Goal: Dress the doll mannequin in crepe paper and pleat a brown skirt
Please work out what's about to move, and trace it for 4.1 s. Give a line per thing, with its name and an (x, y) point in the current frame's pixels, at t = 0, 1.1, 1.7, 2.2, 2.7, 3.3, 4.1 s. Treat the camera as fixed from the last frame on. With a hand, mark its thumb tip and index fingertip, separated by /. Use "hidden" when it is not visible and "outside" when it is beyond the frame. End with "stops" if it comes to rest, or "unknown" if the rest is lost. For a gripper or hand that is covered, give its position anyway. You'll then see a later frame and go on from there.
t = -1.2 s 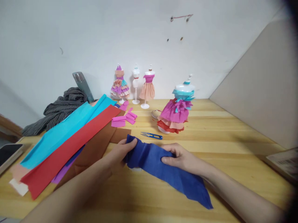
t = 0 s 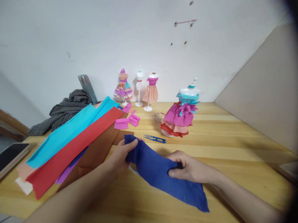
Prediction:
dark blue crepe paper strip: (163, 173) (159, 171) (154, 166) (154, 169) (142, 161) (145, 168) (146, 168)
left hand: (142, 140)/(141, 141) (148, 151)/(141, 152) (148, 151)/(142, 152) (154, 164)/(149, 158) (147, 150)/(143, 151) (152, 162)/(149, 162) (156, 164)/(148, 164)
right hand: (168, 176)/(168, 177) (167, 172)/(169, 175) (164, 168)/(166, 170) (163, 165)/(165, 168) (161, 164)/(165, 168) (161, 161)/(164, 170) (160, 170)/(164, 171)

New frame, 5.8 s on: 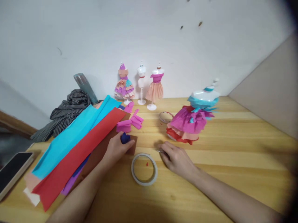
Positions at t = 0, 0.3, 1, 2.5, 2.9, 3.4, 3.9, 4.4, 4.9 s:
dark blue crepe paper strip: (125, 138) (134, 142) (112, 132) (113, 145) (117, 148) (111, 144) stops
small brown crepe paper piece: (132, 144) (132, 144) (123, 138) (159, 165) (157, 163) (163, 161) (162, 146) (165, 159) (166, 148)
blue thread snips: (162, 152) (163, 152) (164, 153) (173, 153) (171, 152) (180, 152) (180, 152) (173, 149) (173, 140)
white tape roll: (144, 169) (144, 169) (144, 169) (144, 169) (144, 169) (144, 169) (146, 166) (147, 163) (137, 151)
left hand: (133, 140)/(128, 140) (139, 146)/(131, 145) (118, 131)/(122, 135) (154, 149)/(155, 142) (112, 144)/(113, 143) (163, 151)/(157, 158) (166, 168)/(162, 162) (138, 169)/(140, 171) (129, 157)/(130, 160)
right hand: (164, 151)/(158, 150) (164, 152)/(158, 151) (163, 152)/(159, 152) (168, 163)/(156, 148) (167, 162)/(155, 149) (169, 158)/(157, 138) (166, 150)/(161, 143) (171, 155)/(158, 144) (172, 145)/(165, 138)

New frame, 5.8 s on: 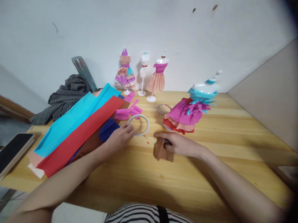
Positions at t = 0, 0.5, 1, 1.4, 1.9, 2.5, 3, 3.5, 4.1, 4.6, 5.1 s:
small brown crepe paper piece: (163, 151) (160, 162) (176, 157) (158, 167) (158, 167) (158, 167) (157, 167) (147, 154) (152, 141) (161, 139) (158, 132)
blue thread snips: (166, 142) (158, 150) (175, 140) (170, 141) hidden hidden (162, 149) (165, 148) (178, 134) stops
white tape roll: (138, 125) (142, 119) (139, 120) (140, 127) (141, 127) (141, 125) stops
large doll mannequin in teal top and magenta layered skirt: (191, 108) (191, 108) (191, 108) (191, 108) (188, 104) (197, 101) stops
left hand: (128, 135)/(133, 137) (134, 126)/(135, 130) (134, 127)/(133, 131) (131, 133)/(134, 136) (133, 133)/(135, 136) (134, 131)/(135, 135) (143, 147)/(141, 151) (149, 139)/(160, 149) (150, 143)/(148, 124) (160, 133)/(152, 134) (162, 130)/(152, 131)
right hand: (169, 145)/(155, 139) (157, 148)/(151, 146) (180, 142)/(176, 144) (176, 139)/(167, 131) (176, 132)/(168, 122) (181, 128)/(176, 120) (162, 154)/(161, 153) (156, 145)/(158, 148) (154, 147)/(146, 141) (168, 139)/(163, 138) (173, 131)/(164, 132)

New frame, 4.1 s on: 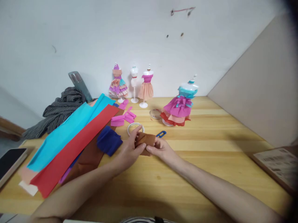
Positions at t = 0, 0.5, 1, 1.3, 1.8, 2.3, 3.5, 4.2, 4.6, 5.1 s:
small brown crepe paper piece: (146, 142) (153, 140) (151, 134) (154, 139) (160, 141) (164, 149) (161, 155) (174, 157) (168, 151) (166, 150)
white tape roll: (136, 130) (136, 130) (136, 130) (136, 130) (136, 130) (136, 130) hidden (145, 127) (149, 130) (150, 130)
left hand: (144, 144)/(141, 127) (152, 134)/(145, 136) (153, 131)/(145, 134) (145, 122)/(139, 128) (147, 129)/(140, 131) (147, 141)/(141, 142) unknown
right hand: (148, 147)/(141, 143) (158, 138)/(155, 138) (162, 131)/(155, 133) (160, 136)/(159, 135) (166, 139)/(164, 138) (168, 145)/(166, 145) (169, 148)/(170, 147) (168, 144)/(163, 143) (166, 137)/(162, 138) (166, 137)/(167, 140)

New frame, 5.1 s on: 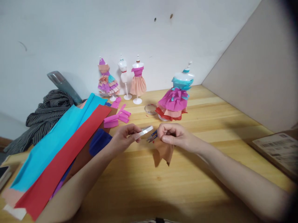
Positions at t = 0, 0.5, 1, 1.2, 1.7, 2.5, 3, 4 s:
small brown crepe paper piece: (163, 152) (157, 153) (159, 157) (159, 159) (159, 154) (157, 155) (157, 153) (169, 165)
white tape roll: (144, 132) (142, 130) (147, 137) (147, 141) (149, 133) (149, 132) (151, 133) (145, 136)
left hand: (145, 134)/(141, 135) (143, 132)/(140, 133) (148, 141)/(149, 143) (151, 144)/(151, 144) (149, 145)/(145, 146) (143, 139)/(139, 144) (148, 140)/(148, 145) (150, 147)/(143, 154)
right hand: (162, 138)/(164, 141) (157, 145)/(158, 144) (159, 143)/(161, 145) (157, 146)/(161, 147) (158, 138)/(162, 142) (158, 142)/(160, 144) (163, 138)/(163, 140) (158, 144)/(162, 149)

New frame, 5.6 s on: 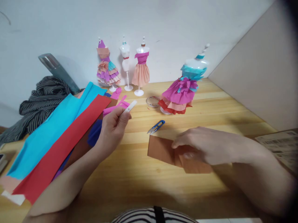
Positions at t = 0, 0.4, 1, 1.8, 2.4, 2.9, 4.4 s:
small brown crepe paper piece: (175, 154) (165, 155) (160, 159) (153, 166) (161, 141) hidden (160, 142)
white tape roll: (129, 108) (129, 106) (130, 110) (127, 106) (130, 110) (128, 111) (139, 122)
left hand: (128, 112)/(128, 122) (127, 112)/(128, 122) (129, 114)/(130, 123) (125, 109)/(126, 120) (126, 113)/(129, 123) (126, 115)/(126, 126) (138, 130)/(141, 132)
right hand: (182, 147)/(177, 148) (172, 157)/(164, 160) unknown

